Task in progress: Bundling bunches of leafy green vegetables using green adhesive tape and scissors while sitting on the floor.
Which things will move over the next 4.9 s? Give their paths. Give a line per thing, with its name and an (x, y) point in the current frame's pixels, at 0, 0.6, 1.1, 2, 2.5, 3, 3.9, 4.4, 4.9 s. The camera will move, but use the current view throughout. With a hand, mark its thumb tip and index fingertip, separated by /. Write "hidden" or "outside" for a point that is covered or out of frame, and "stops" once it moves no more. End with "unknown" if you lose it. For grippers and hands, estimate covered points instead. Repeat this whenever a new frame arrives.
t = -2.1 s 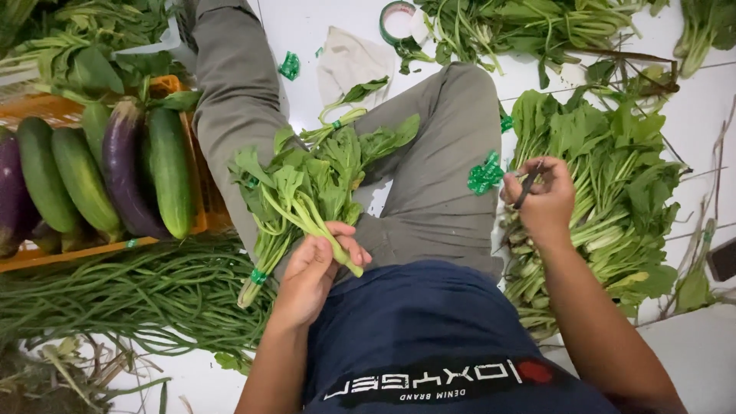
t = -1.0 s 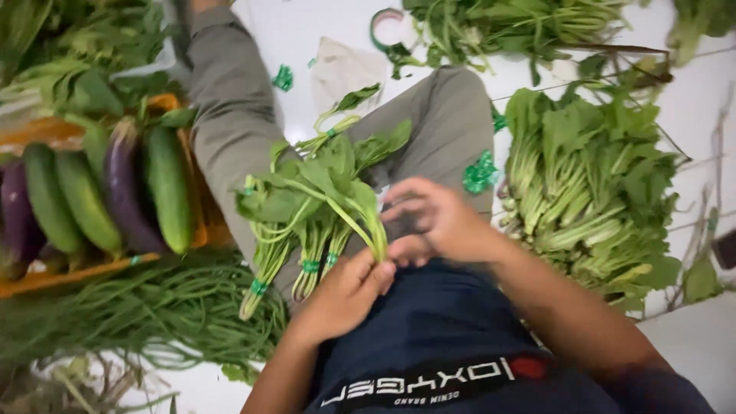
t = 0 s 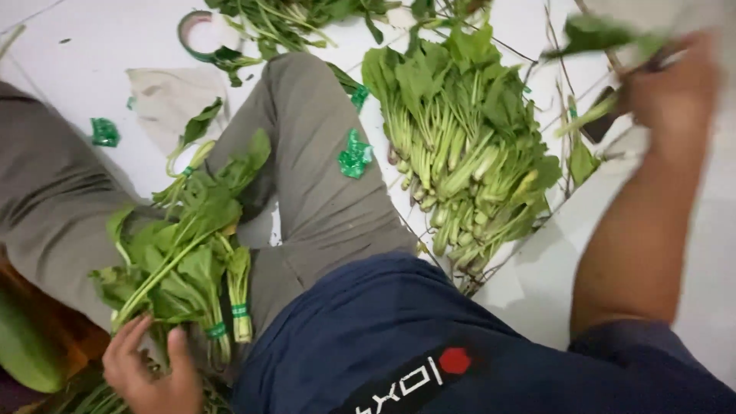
black-handled scissors: (655, 60) (520, 110) (427, 144) (310, 377) (305, 377) (301, 368) (300, 330) (282, 314) (291, 329)
thin bunch of leafy greens: (167, 262) (167, 262) (167, 262) (183, 326) (202, 315) (199, 322) (221, 307) (235, 300) (211, 324)
strip of green tape: hidden hidden hidden (221, 351) (234, 348) (240, 342) (257, 331) stops
left hand: (180, 336)/(154, 324) (157, 358)/(102, 364) (131, 368)/(86, 359) (195, 375)/(193, 343) (211, 373)/(210, 338) (218, 369)/(220, 338) (238, 352)/(227, 333) (248, 348)/(236, 358) (202, 348)/(221, 350)
right hand: (619, 98)/(655, 70) (515, 157)/(532, 165) (406, 164)/(417, 142) outside/(299, 362) outside/(297, 358) (326, 413)/(294, 351) (291, 354)/(283, 305) (280, 339)/(277, 302) (265, 340)/(272, 297)

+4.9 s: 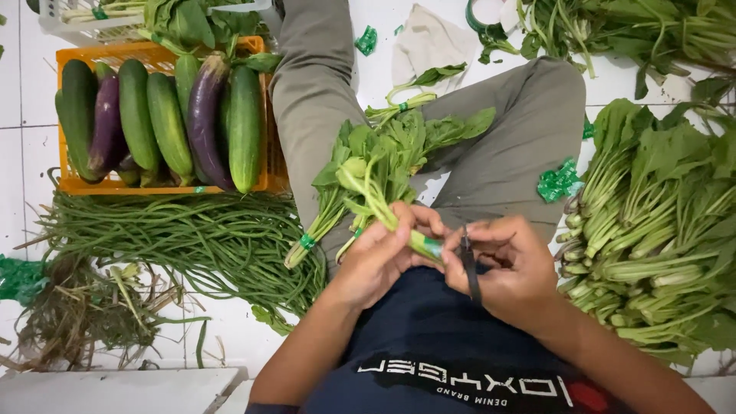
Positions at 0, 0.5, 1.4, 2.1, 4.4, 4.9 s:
black-handled scissors: (469, 262) (576, 201) (590, 203) (443, 240) hidden (592, 222)
thin bunch of leafy greens: (385, 213) (347, 219) (339, 217) (385, 203) hidden hidden
broad-leaved bunch of greens: (330, 201) (330, 201) (330, 201) (330, 201) (319, 195) (212, 108)
strip of green tape: (431, 246) (534, 191) (569, 188) hidden hidden hidden
strip of green tape: (307, 241) (307, 241) (307, 241) (307, 241) (283, 232) (254, 195)
left hand: (402, 225)/(408, 236) (343, 217)/(351, 258) (332, 211)/(347, 250) (409, 213)/(446, 193) (296, 240)/(283, 244) (251, 202)/(275, 177)
right hand: (440, 255)/(471, 227) (554, 195)/(590, 175) (577, 201)/(602, 187) (427, 260)/(438, 227) (611, 227)/(609, 200) (562, 239)/(600, 187)

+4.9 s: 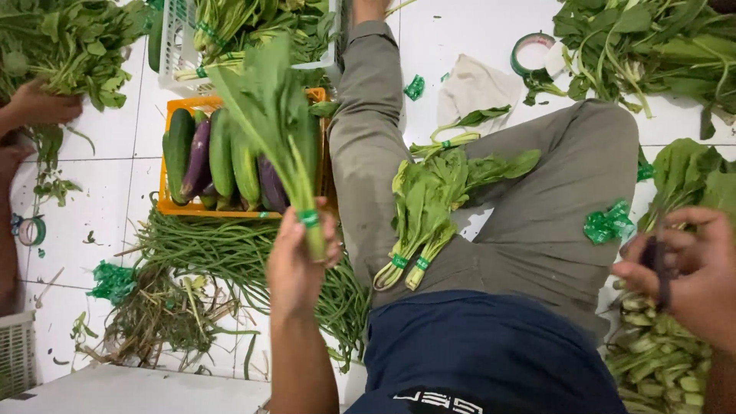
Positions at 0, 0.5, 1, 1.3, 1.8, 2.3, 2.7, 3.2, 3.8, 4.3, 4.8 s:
black-handled scissors: (658, 259) (499, 324) (506, 311) (504, 306) (512, 293) (493, 300) (516, 299) (522, 292) (703, 247) (623, 261) (615, 269)
broad-leaved bunch of greens: (279, 144) (444, 174) (450, 167) (462, 172) (455, 175) (442, 191) (425, 206) (378, 247) (365, 235) (377, 237) (381, 242)
strip of green tape: (308, 216) (452, 246) (457, 243) (467, 245) (463, 256) (455, 247) (469, 248) (461, 255) (668, 170) (637, 228) hidden
left hand: (305, 222)/(327, 200) (444, 258)/(456, 243) (452, 257)/(465, 231) (464, 261)/(475, 235) (457, 267)/(471, 245) (458, 262)/(461, 247) (440, 283)/(438, 248) (394, 287)/(436, 263) (364, 263)/(403, 258) (378, 258)/(419, 253) (384, 258)/(422, 252)
right hand: (621, 275)/(668, 222) (497, 378)/(498, 309) (509, 358)/(506, 297) (500, 346)/(509, 292) (502, 326)/(529, 277) (473, 322)/(489, 280) (492, 316)/(513, 275) (508, 316)/(520, 265) (664, 251)/(708, 219) (604, 278)/(624, 250) (586, 295)/(647, 213)

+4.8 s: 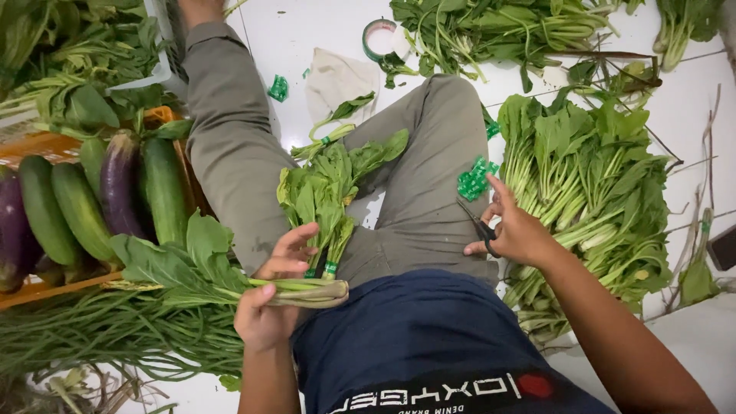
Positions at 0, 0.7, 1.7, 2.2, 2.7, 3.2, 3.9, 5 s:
black-handled scissors: (481, 228) (543, 236) (522, 177) (582, 267) hidden hidden (398, 312) (407, 303)
broad-leaved bunch of greens: (224, 279) (233, 274) (448, 114) (596, 221) hidden hidden hidden hidden
full bunch of leafy greens: (313, 209) (313, 209) (313, 209) (313, 209) (313, 209) (284, 221) (298, 195) (283, 205)
strip of green tape: (304, 264) (304, 264) (304, 264) (304, 264) hidden hidden (331, 254) (342, 255)
left hand: (272, 288)/(309, 269) (282, 277)/(316, 238) (330, 266)/(307, 192) (189, 242)/(188, 215) (321, 248)/(295, 234) (286, 255)/(274, 238) (312, 245)/(301, 209) (322, 248)/(317, 219)
right hand: (468, 256)/(489, 176) (525, 258)/(509, 224) (487, 186)/(504, 158) (583, 253)/(582, 265) unknown

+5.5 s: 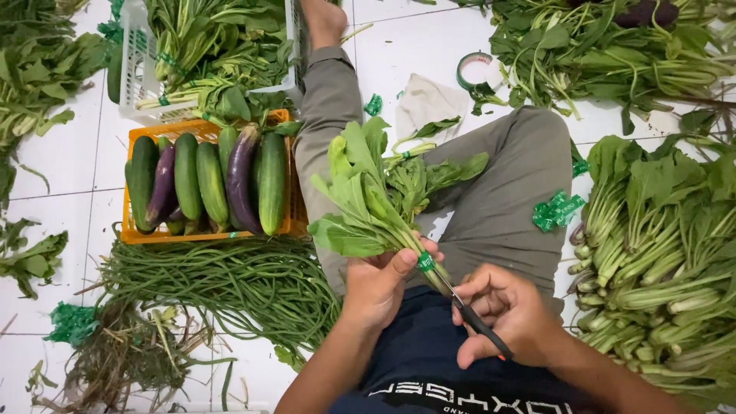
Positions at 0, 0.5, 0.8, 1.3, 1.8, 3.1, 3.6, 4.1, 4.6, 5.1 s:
black-handled scissors: (470, 316) (466, 310) (476, 307) (480, 330) (498, 301) (477, 281) (497, 236) (678, 201) (594, 218) (591, 214)
full bunch of leafy greens: (377, 207) (372, 209) (367, 217) (380, 213) (394, 217) (403, 211) (353, 246) (293, 248) (299, 244) (300, 249)
strip of green tape: (424, 262) (417, 259) (422, 266) (418, 266) (426, 277) (436, 272) (450, 257) (626, 173) (580, 202) hidden
left hand: (412, 256)/(411, 232) (405, 254)/(402, 226) (415, 262)/(405, 234) (404, 258)/(410, 235) (420, 267)/(417, 238) (415, 253)/(426, 231) (377, 267)/(409, 256) (327, 256)/(343, 257) (335, 253)/(348, 254) (336, 252)/(351, 255)
right hand: (471, 363)/(466, 297) (476, 351)/(463, 291) (468, 347)/(473, 287) (473, 380)/(471, 311) (495, 343)/(494, 282) (451, 273)/(474, 242) (482, 247)/(490, 222) (660, 187)/(710, 170) (579, 221)/(604, 201) (571, 215)/(602, 194)

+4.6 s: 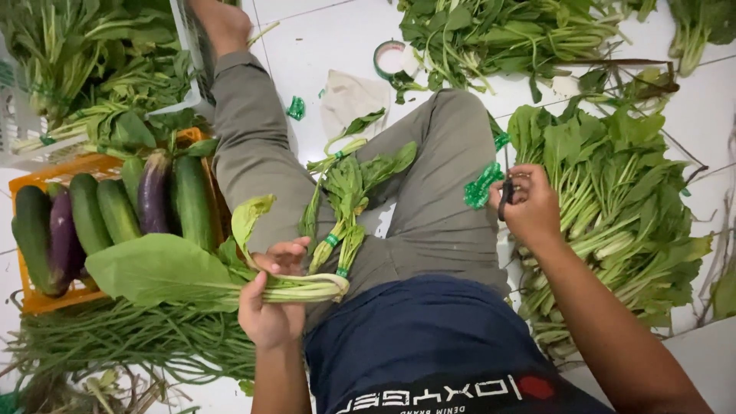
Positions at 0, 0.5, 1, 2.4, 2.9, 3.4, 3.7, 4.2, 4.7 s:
black-handled scissors: (506, 189) (503, 186) (416, 252) (633, 265) (624, 230) (612, 185) (463, 277) (438, 272) (453, 303)
full bunch of leafy greens: (219, 276) (221, 281) (325, 240) (629, 233) hidden hidden hidden hidden hidden
long taped bunch of greens: (348, 198) (348, 198) (348, 198) (348, 198) (335, 188) hidden (427, 158) (329, 210) (344, 238)
small taped bunch of greens: (350, 250) (350, 250) (350, 250) (350, 250) (350, 250) (350, 250) (370, 247) (345, 243) (370, 209)
left hand: (263, 276)/(277, 274) (265, 274)/(281, 275) (374, 259)/(375, 203) (342, 253)/(311, 227) (325, 255)/(314, 247) (333, 258)/(322, 242) (278, 253)/(272, 238) (259, 326)/(240, 299) (165, 250)/(169, 205)
right hand: (494, 194)/(511, 172) (487, 189)/(509, 166) (393, 270)/(402, 225) (615, 258)/(642, 260) unknown

